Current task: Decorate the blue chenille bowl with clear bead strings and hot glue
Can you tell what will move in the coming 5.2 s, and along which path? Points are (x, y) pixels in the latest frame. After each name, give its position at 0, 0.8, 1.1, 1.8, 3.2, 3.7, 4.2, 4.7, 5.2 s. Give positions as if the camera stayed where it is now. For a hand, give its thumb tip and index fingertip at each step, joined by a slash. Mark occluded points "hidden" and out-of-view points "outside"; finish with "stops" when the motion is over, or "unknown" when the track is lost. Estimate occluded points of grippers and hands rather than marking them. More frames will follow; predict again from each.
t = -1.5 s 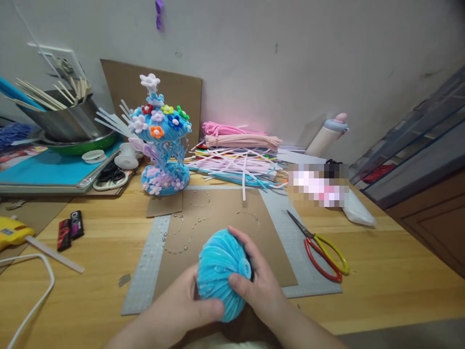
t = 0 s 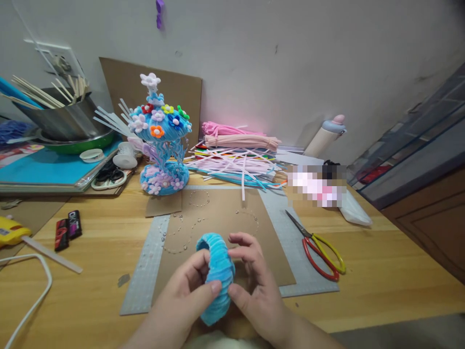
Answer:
blue chenille bowl: (216, 277) (212, 265) (213, 262) (216, 271) (216, 271) (215, 259) (227, 288) (230, 285) (227, 270)
left hand: (226, 279)/(226, 270) (226, 285)/(226, 291) (225, 282)/(222, 287) (232, 280)/(228, 271) (232, 297)/(206, 233) (200, 246)/(196, 231) (218, 265)/(218, 238) (209, 262)/(222, 245) (206, 257)/(210, 234)
right hand: (229, 286)/(229, 256) (237, 283)/(235, 291) (238, 282)/(237, 291) (215, 316)/(224, 246) (261, 266)/(227, 253) (259, 240)/(251, 231) (238, 256)/(221, 235) (242, 248)/(238, 252) (232, 246)/(233, 225)

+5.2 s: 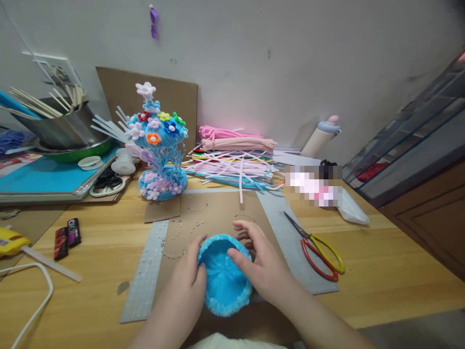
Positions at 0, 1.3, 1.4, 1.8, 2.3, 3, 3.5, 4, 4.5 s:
blue chenille bowl: (225, 274) (231, 267) (231, 267) (233, 266) stops
left hand: (205, 262)/(208, 239) (230, 311)/(218, 234) (231, 315)/(219, 230) (234, 312)/(224, 231) (236, 296)/(228, 233) (235, 296)/(232, 233) (227, 306)/(219, 226) (233, 314)/(231, 231) (235, 305)/(228, 229)
right hand: (230, 250)/(231, 229) (245, 317)/(237, 232) (244, 319)/(237, 230) (240, 317)/(235, 230) (236, 310)/(231, 232) (234, 310)/(228, 231) (246, 313)/(236, 230) (238, 318)/(229, 229) (237, 301)/(228, 232)

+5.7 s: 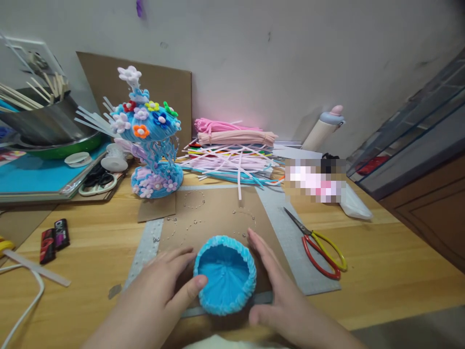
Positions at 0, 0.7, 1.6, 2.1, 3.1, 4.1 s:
blue chenille bowl: (225, 274) (226, 269) (228, 271) (225, 263) (215, 265) (217, 255)
left hand: (200, 275)/(201, 249) (237, 315)/(238, 259) (223, 310)/(240, 277) (221, 294)/(239, 269) (197, 247)/(214, 241) (219, 279)/(232, 264)
right hand: (249, 317)/(254, 235) (244, 256)/(237, 231) (248, 278)/(238, 256) (253, 267)/(249, 240) (238, 273)/(222, 252) (248, 253)/(240, 243)

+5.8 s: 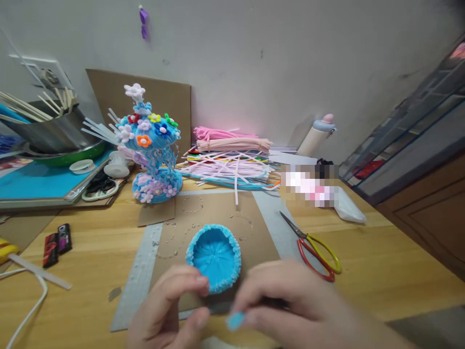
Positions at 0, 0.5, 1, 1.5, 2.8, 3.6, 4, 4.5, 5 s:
blue pipe cleaner: (237, 320) (218, 311) (228, 282) (254, 343) (214, 312) (217, 322) (219, 327) (254, 295) (271, 310)
left hand: (198, 297)/(205, 286) (211, 311)/(217, 317) (206, 297)/(207, 307) (212, 323)/(220, 326) (213, 315)/(217, 309) (201, 326)/(222, 313) (219, 331)/(226, 319) (213, 233)/(209, 239) (210, 257)/(203, 270)
right hand: (241, 311)/(232, 317) (227, 313)/(222, 322) (234, 286)/(225, 280) (218, 317)/(219, 319) (218, 311)/(218, 311) (214, 320)/(225, 310) (224, 329)/(222, 320) (213, 240)/(224, 251) (209, 267)/(221, 267)

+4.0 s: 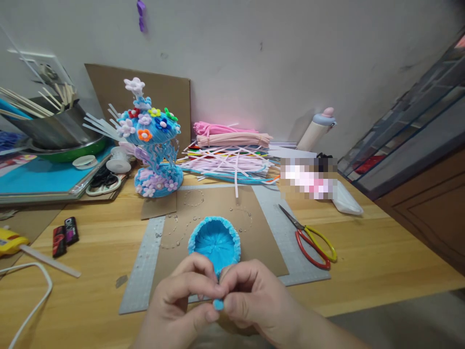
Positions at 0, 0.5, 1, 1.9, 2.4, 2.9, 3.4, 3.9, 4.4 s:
blue pipe cleaner: (219, 304) (252, 276) (268, 291) (254, 257) (275, 278) (251, 266) (250, 275) stops
left hand: (220, 308)/(226, 298) (213, 221)/(209, 228) (211, 244)/(204, 257) (210, 217)/(209, 224) (215, 237)/(218, 238) (216, 237)/(224, 234) (219, 232)/(220, 237) (212, 239)/(222, 239) (217, 244)/(227, 241)
right hand: (224, 305)/(222, 299) (213, 226)/(223, 237) (210, 254)/(221, 254) (222, 221)/(229, 228) (216, 240)/(223, 243) (224, 235)/(226, 238) (224, 236)/(228, 242) (224, 241)/(230, 243) (222, 248)/(225, 245)

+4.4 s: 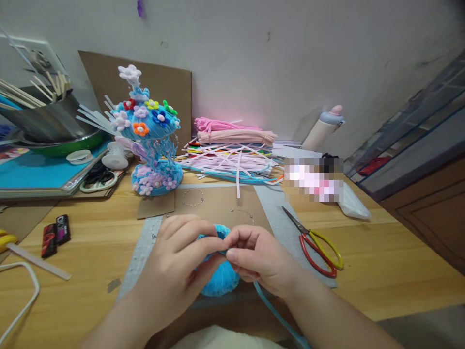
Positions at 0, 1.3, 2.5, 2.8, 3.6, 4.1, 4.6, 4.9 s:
blue pipe cleaner: (258, 288) (270, 294) (223, 249) (223, 251) (226, 246) (219, 240) (235, 252) (235, 252)
left hand: (217, 251)/(228, 249) (218, 241)/(219, 244) (219, 241)/(218, 246) (215, 244)/(223, 248) (220, 249)/(228, 244) (223, 241)/(223, 244) (219, 252)/(227, 253) (218, 253)/(231, 247)
right hand: (223, 257)/(225, 252) (232, 244)/(237, 253) (231, 252)/(235, 260) (229, 251)/(236, 260) (227, 247)/(225, 252) (226, 243)/(224, 254) (221, 258)/(230, 262) (220, 259)/(227, 261)

